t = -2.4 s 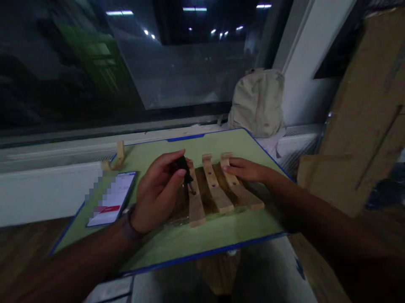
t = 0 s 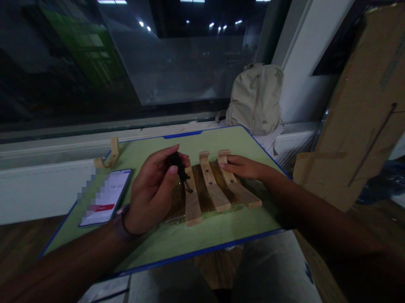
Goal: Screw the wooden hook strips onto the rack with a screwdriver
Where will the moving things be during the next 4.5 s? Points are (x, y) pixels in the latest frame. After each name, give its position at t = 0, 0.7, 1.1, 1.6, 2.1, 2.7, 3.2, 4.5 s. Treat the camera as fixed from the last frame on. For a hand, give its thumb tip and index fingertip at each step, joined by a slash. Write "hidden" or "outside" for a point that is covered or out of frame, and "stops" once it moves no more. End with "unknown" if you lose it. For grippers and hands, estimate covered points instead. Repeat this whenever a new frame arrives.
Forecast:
left hand: (180, 171)/(180, 149) (184, 174)/(182, 159) (181, 173)/(182, 161) (180, 173)/(185, 163) (178, 172)/(177, 160) (176, 173)/(182, 158) (180, 183)/(175, 165) (178, 174)/(178, 156)

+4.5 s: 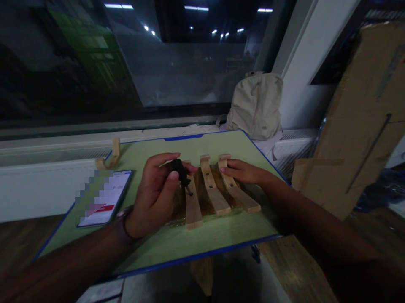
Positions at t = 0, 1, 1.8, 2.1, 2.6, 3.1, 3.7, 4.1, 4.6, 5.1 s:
left hand: (180, 177)/(181, 159) (177, 168)/(179, 150) (183, 174)/(190, 161) (180, 165)/(180, 144) (182, 173)/(184, 157) (183, 173)/(181, 150) (174, 168)/(180, 151) (175, 167)/(181, 149) (180, 171)/(181, 152) (184, 175)/(184, 158)

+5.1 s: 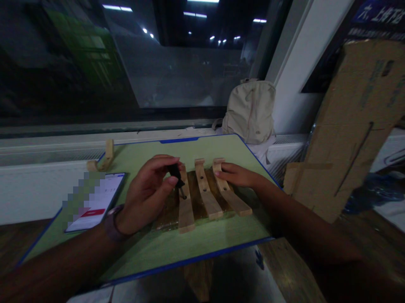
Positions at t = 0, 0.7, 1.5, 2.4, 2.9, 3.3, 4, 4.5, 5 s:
black-handled screwdriver: (177, 178) (178, 177) (176, 177) (179, 184) (176, 183) (178, 187) (179, 182) (180, 180) (184, 176)
left hand: (177, 179)/(178, 162) (172, 172)/(178, 152) (174, 173)/(172, 146) (175, 182)/(178, 166) (173, 180)/(178, 166) (175, 191)/(184, 171) (174, 179)/(184, 159) (181, 177)/(187, 160) (190, 178)/(194, 167)

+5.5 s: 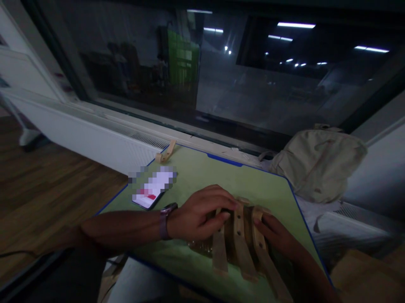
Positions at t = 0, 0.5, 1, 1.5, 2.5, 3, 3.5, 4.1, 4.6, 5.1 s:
black-handled screwdriver: (225, 212) (227, 211) (212, 161) (200, 186) (202, 188) (193, 190) stops
curved wooden hook strip: (166, 155) (166, 155) (166, 155) (166, 155) (166, 155) (169, 151) (178, 172) (197, 211) (216, 224) (221, 230)
left hand: (229, 219)/(242, 213) (234, 221)/(246, 210) (211, 164)/(212, 155) (200, 189)/(201, 186) (201, 191)/(201, 187) (171, 152)/(164, 148) unknown
right hand: (253, 218)/(244, 214) (253, 220)/(244, 214) (253, 218)/(243, 216) (251, 219)/(245, 222) (263, 217)/(258, 216) (262, 216)/(254, 213) (261, 217)/(254, 216) (261, 216)/(254, 213) (268, 220)/(263, 209) (255, 209)/(242, 189)

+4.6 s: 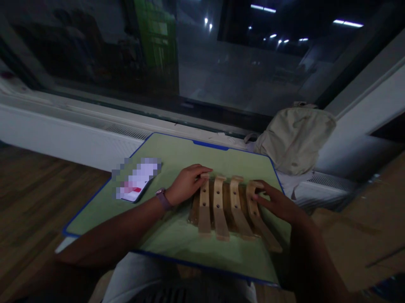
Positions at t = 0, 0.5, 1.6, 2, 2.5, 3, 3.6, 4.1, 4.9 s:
curved wooden hook strip: (204, 206) (203, 209) (198, 198) (198, 197) (201, 195) (205, 210) (206, 209) (205, 208) (202, 208)
small metal screw: hidden hidden hidden hidden (193, 168) hidden hidden (216, 192) (213, 189)
left hand: (206, 177)/(213, 173) (206, 181)/(207, 172) (222, 239)/(221, 232) (220, 230)/(218, 226) (219, 250)/(213, 227) (200, 197)/(200, 185) (205, 206)/(207, 185) (206, 202)/(209, 182) (205, 199)/(208, 181)
right hand: (252, 195)/(247, 187) (237, 187)/(224, 170) (162, 208)/(165, 206) (149, 203)/(149, 197) (195, 171)/(187, 173) (233, 186)/(230, 186) (226, 194)/(222, 204) (225, 197)/(219, 199) (217, 191)/(215, 197)

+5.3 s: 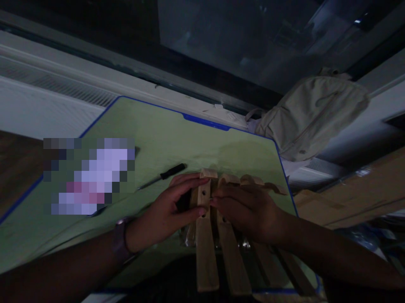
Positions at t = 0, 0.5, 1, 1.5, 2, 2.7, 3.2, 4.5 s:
small metal screw: (211, 199) (206, 193) (205, 192) (205, 192) (206, 194) (205, 193) (205, 190) (215, 196)
left hand: (204, 211)/(209, 183) (207, 216)/(211, 182) (205, 214)/(211, 183) (205, 210)/(211, 183) (207, 215)/(212, 185) (207, 213)/(214, 184) (204, 206)/(213, 182) (191, 245)/(203, 248)
right hand: (220, 204)/(215, 208) (213, 204)/(211, 206) (213, 198)/(208, 201) (212, 199)/(206, 203) (212, 198)/(208, 204) (214, 198)/(208, 202) (213, 199)/(208, 204) (229, 210)/(220, 208)

